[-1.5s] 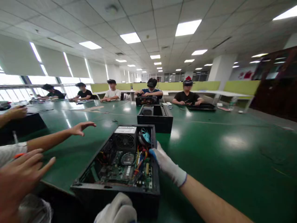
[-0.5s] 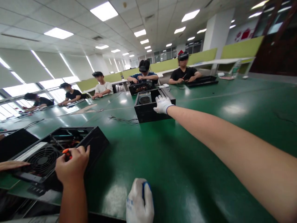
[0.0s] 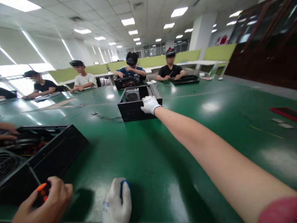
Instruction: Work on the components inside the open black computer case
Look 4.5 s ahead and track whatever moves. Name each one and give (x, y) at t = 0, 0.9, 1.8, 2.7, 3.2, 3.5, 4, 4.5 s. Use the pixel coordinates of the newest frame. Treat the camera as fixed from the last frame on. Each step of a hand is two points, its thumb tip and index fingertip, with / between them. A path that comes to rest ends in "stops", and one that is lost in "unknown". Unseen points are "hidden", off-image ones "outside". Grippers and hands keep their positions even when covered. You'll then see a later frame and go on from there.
black computer case with yellow-labelled power supply: (139, 103) (157, 138) (192, 178) (203, 182) (200, 179) (203, 180) (189, 173) (189, 173)
round finned metal CPU cooler: hidden (146, 135) (146, 135) (166, 155) (183, 144) (185, 145) (196, 145) (196, 140)
left hand: (103, 186)/(103, 183) (121, 197)/(125, 189) (170, 201)/(170, 179) (173, 212)/(172, 187) (173, 210)/(171, 186) (176, 210)/(173, 183) (167, 157)/(166, 145) (162, 161)/(160, 149)
right hand: (141, 106)/(143, 101) (171, 151)/(172, 138) outside/(230, 215) (172, 175)/(161, 146) (175, 152)/(174, 145) (173, 146)/(177, 137) (195, 137)/(186, 134) (195, 141)/(187, 135)

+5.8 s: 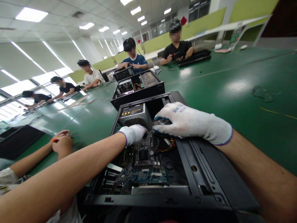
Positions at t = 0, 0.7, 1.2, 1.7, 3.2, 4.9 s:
left hand: (144, 142)/(146, 137) (145, 144)/(146, 137) (145, 144)/(145, 137) (145, 146)/(145, 138) (147, 128)/(143, 136) unknown
right hand: (155, 129)/(159, 124) (155, 129)/(160, 125) (155, 129)/(160, 125) (155, 130)/(159, 124) (158, 123)/(158, 115) (124, 101)/(129, 92)

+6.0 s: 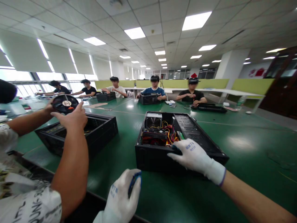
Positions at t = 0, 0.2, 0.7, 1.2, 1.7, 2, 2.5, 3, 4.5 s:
black computer case with blue motherboard and drive cage: (173, 141) (180, 148) (193, 163) (196, 173) (189, 174) stops
black CPU cooler fan: (155, 131) (155, 131) (155, 131) (155, 131) (155, 131) (174, 154) (172, 147) (176, 142) (180, 139)
left hand: (138, 176)/(140, 169) (146, 173)/(147, 164) (169, 172)/(165, 174) (172, 189)/(168, 190) (160, 174)/(165, 175) (164, 149)/(165, 149) (164, 146)/(164, 138) (162, 155)/(162, 148) (164, 161)/(166, 150)
right hand: (169, 154)/(175, 150) (174, 168)/(180, 161) (189, 200)/(194, 190) outside/(205, 213) (191, 176)/(194, 170) (173, 158)/(172, 148) (177, 155)/(174, 147) (177, 146)/(177, 138) (177, 142)/(178, 136)

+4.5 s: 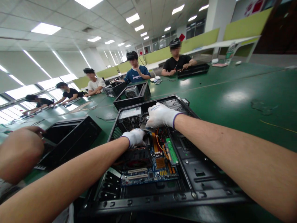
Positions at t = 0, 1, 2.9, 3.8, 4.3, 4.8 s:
black computer case with blue motherboard and drive cage: (158, 156) (158, 156) (95, 157) (66, 143) stops
black computer case with mesh vent and purple port: (132, 97) (132, 97) (132, 97) (132, 102) (135, 102) (140, 109)
left hand: (145, 146)/(147, 133) (143, 148)/(143, 137) (61, 186)/(66, 174) (3, 159)/(34, 153) (66, 153)/(77, 147) (118, 170)/(121, 167)

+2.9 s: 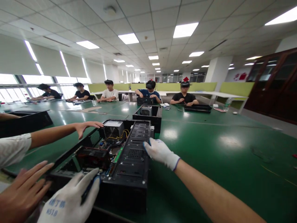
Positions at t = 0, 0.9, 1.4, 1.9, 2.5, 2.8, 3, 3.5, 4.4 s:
black computer case with blue motherboard and drive cage: (109, 162) (83, 140) stops
black computer case with mesh vent and purple port: (148, 116) (147, 119) (147, 119) (153, 127) (170, 154) (175, 166) (179, 172) (181, 184) (189, 188)
round CPU cooler fan with blue label: hidden hidden hidden hidden (171, 159) (171, 159) (171, 159) (171, 159) (166, 166)
left hand: (98, 179)/(99, 169) (68, 137)/(81, 139) (102, 148)/(108, 146) (137, 180)/(137, 179) (134, 179)/(134, 175) (141, 174)/(142, 170) (160, 187)/(156, 186) (161, 209)/(155, 215) (160, 207)/(153, 221)

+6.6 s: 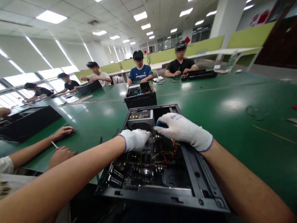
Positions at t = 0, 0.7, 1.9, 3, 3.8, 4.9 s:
black computer case with mesh vent and purple port: (158, 161) (158, 161) (158, 161) (158, 161) (158, 161) (91, 140)
left hand: (146, 148)/(149, 139) (147, 154)/(149, 140) (146, 144)/(149, 139) (145, 147)/(148, 139) (153, 145)/(152, 136) (31, 181)/(42, 180)
right hand: (155, 128)/(160, 127) (156, 130)/(160, 128) (155, 131)/(160, 129) (155, 131)/(160, 129) (159, 124)/(161, 117) (106, 132)/(112, 126)

